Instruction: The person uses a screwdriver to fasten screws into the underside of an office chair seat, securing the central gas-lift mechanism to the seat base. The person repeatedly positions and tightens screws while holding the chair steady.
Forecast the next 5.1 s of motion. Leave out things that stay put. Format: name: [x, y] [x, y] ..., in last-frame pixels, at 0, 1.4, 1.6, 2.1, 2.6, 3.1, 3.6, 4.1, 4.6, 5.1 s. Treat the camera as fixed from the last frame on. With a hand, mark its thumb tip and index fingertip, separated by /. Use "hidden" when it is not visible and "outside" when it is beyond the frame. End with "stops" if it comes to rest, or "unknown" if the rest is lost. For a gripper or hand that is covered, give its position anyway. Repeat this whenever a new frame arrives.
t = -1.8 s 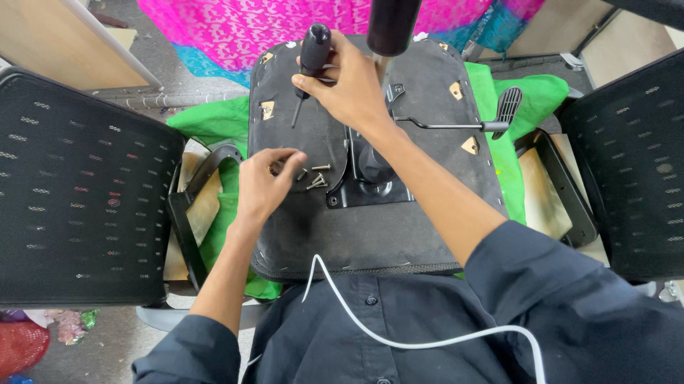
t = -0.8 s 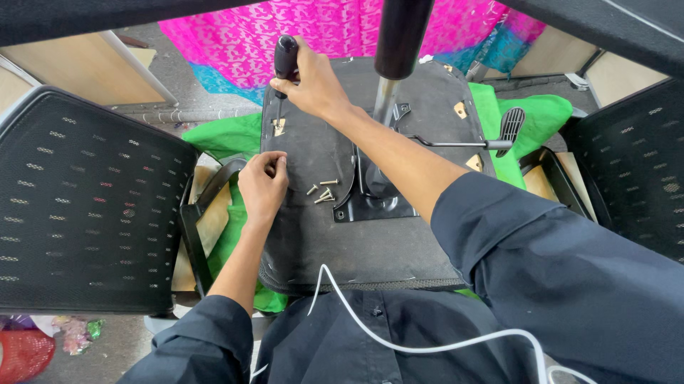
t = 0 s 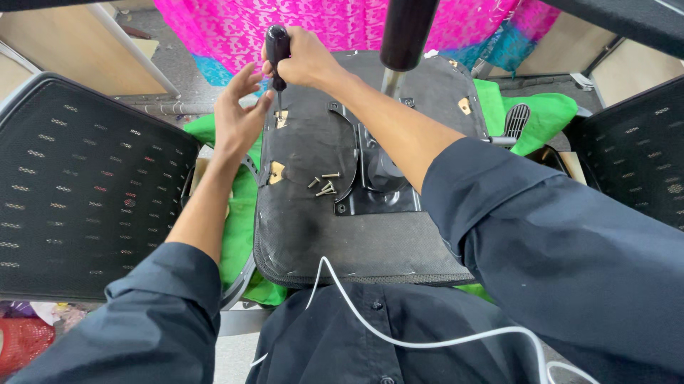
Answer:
left hand: [271, 95]/[252, 63] [287, 135]/[271, 130] [286, 134]/[273, 131] [288, 136]/[258, 124] [288, 136]/[258, 123] [288, 136]/[259, 122] [288, 135]/[274, 115] stops
right hand: [283, 66]/[268, 58] [259, 68]/[261, 51] [263, 70]/[258, 48] [268, 72]/[278, 47] [264, 71]/[271, 49] [268, 71]/[269, 41] [265, 72]/[273, 52] [265, 72]/[274, 52] [264, 67]/[273, 50] [262, 69]/[266, 35]

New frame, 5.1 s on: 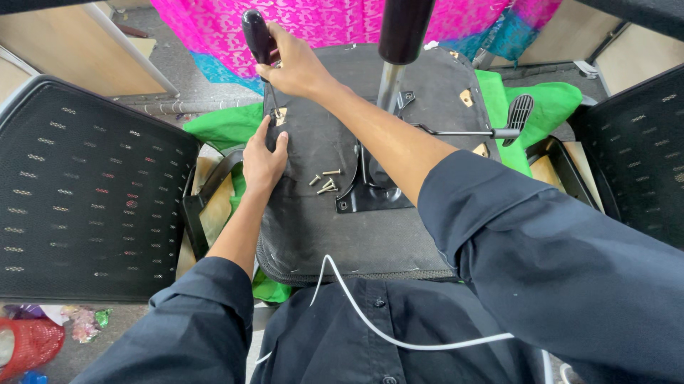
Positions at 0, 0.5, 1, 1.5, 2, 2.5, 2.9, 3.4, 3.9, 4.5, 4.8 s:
left hand: [285, 134]/[266, 116] [274, 130]/[257, 114] [270, 76]/[253, 40] [272, 77]/[257, 53] [274, 79]/[260, 66] stops
right hand: [255, 67]/[258, 32] [257, 68]/[260, 40] [257, 71]/[252, 49] [253, 70]/[253, 40] [252, 72]/[251, 33] [253, 73]/[259, 43] [254, 70]/[257, 41] [255, 69]/[254, 36] [257, 69]/[253, 35] [252, 69]/[258, 44] [255, 68]/[262, 45]

